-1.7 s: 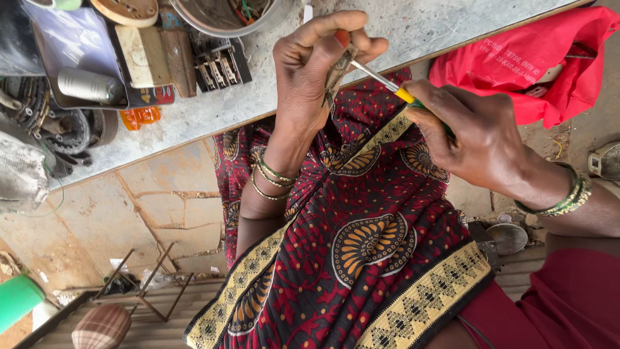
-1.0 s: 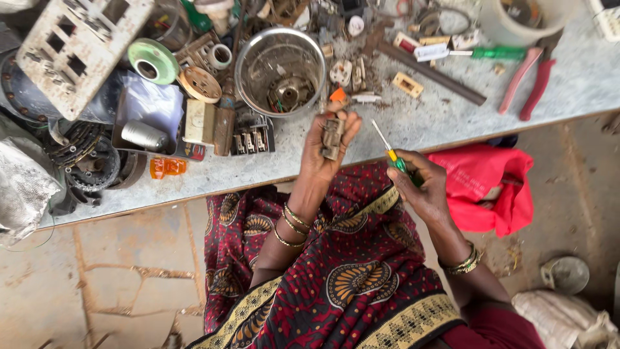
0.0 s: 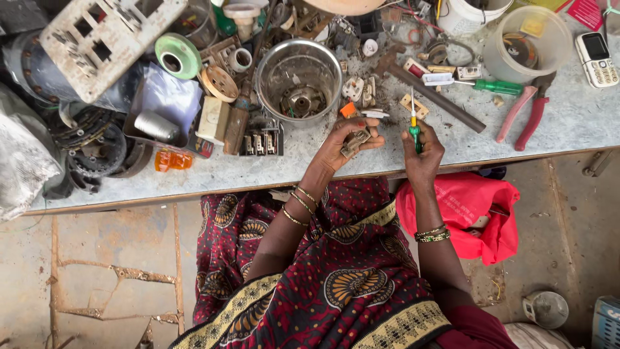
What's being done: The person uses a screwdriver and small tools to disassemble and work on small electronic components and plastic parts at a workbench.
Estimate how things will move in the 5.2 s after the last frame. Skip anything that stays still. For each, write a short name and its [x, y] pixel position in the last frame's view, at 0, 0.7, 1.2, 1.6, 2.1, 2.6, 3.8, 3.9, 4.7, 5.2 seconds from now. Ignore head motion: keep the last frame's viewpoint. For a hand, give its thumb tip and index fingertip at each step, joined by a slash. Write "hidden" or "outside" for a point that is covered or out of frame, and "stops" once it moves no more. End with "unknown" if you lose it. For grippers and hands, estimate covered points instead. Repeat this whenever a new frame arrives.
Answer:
small green and yellow screwdriver: [414, 122] [411, 124] [412, 124] [421, 120] [433, 132] [382, 180] stops
small dirty beige electrical switch part: [356, 142] [353, 142] [354, 142] [354, 142] [352, 154] stops
left hand: [360, 125]/[376, 123] [355, 123]/[369, 122] [355, 125]/[369, 123] [356, 126]/[370, 124] [353, 138]/[366, 135] [347, 128]/[362, 124] [352, 133]/[367, 132] [354, 134]/[368, 132] [356, 140]/[370, 140] [357, 142]/[369, 142]
right hand: [403, 132]/[413, 121] [402, 132]/[409, 122] [403, 132]/[411, 122] [419, 134]/[428, 128] [439, 154]/[436, 135] [385, 186]/[374, 180] [389, 188]/[374, 183] [389, 188]/[374, 183] [386, 192]/[378, 181] [390, 185]/[383, 178]

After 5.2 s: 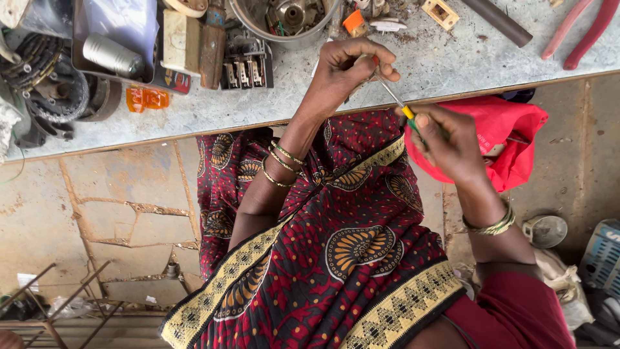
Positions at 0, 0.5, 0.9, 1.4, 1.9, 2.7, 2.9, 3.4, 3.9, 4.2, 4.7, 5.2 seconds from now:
small green and yellow screwdriver: [408, 113] [413, 117] [412, 118] [413, 120] [436, 112] [400, 119] [401, 118] [403, 117] [408, 119] [401, 116] [390, 108] [397, 113]
small dirty beige electrical switch part: [362, 76] [365, 79] [364, 80] [363, 86] [354, 75] [351, 86] [351, 86] [352, 86] [358, 87] [358, 81] [355, 79] [346, 83]
left hand: [374, 61]/[391, 61] [374, 69]/[395, 68] [372, 66]/[392, 69] [370, 69]/[391, 71] [366, 55]/[382, 48] [360, 57]/[376, 50] [361, 56]/[377, 51] [362, 58]/[378, 53] [368, 61]/[385, 60] [366, 52]/[384, 53] [364, 52]/[381, 51] [354, 54]/[371, 50]
right hand: [414, 120]/[404, 110] [426, 118]/[407, 132] [417, 126]/[408, 126] [414, 130]/[422, 111] [424, 126]/[439, 107] [412, 132]/[401, 110] [411, 133]/[403, 110] [409, 133]/[406, 110] [416, 134]/[411, 111] [404, 134]/[404, 109] [394, 126]/[396, 101] [405, 124]/[393, 104]

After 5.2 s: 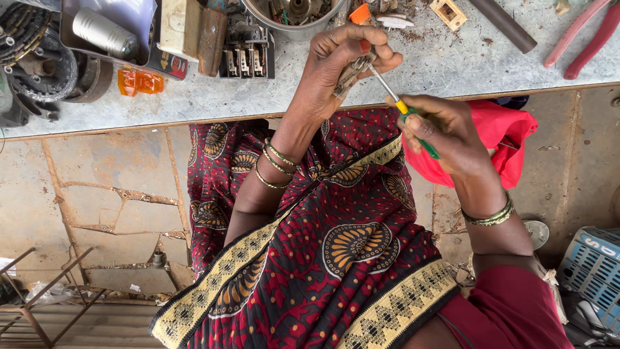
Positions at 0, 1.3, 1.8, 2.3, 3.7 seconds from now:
left hand: [364, 44]/[381, 41] [358, 49]/[376, 42] [360, 50]/[377, 44] [362, 54]/[380, 51] [364, 53]/[382, 56]
right hand: [411, 121]/[399, 99] [413, 129]/[414, 106] [412, 130]/[416, 106] [412, 130]/[419, 109] [409, 118]/[420, 91]

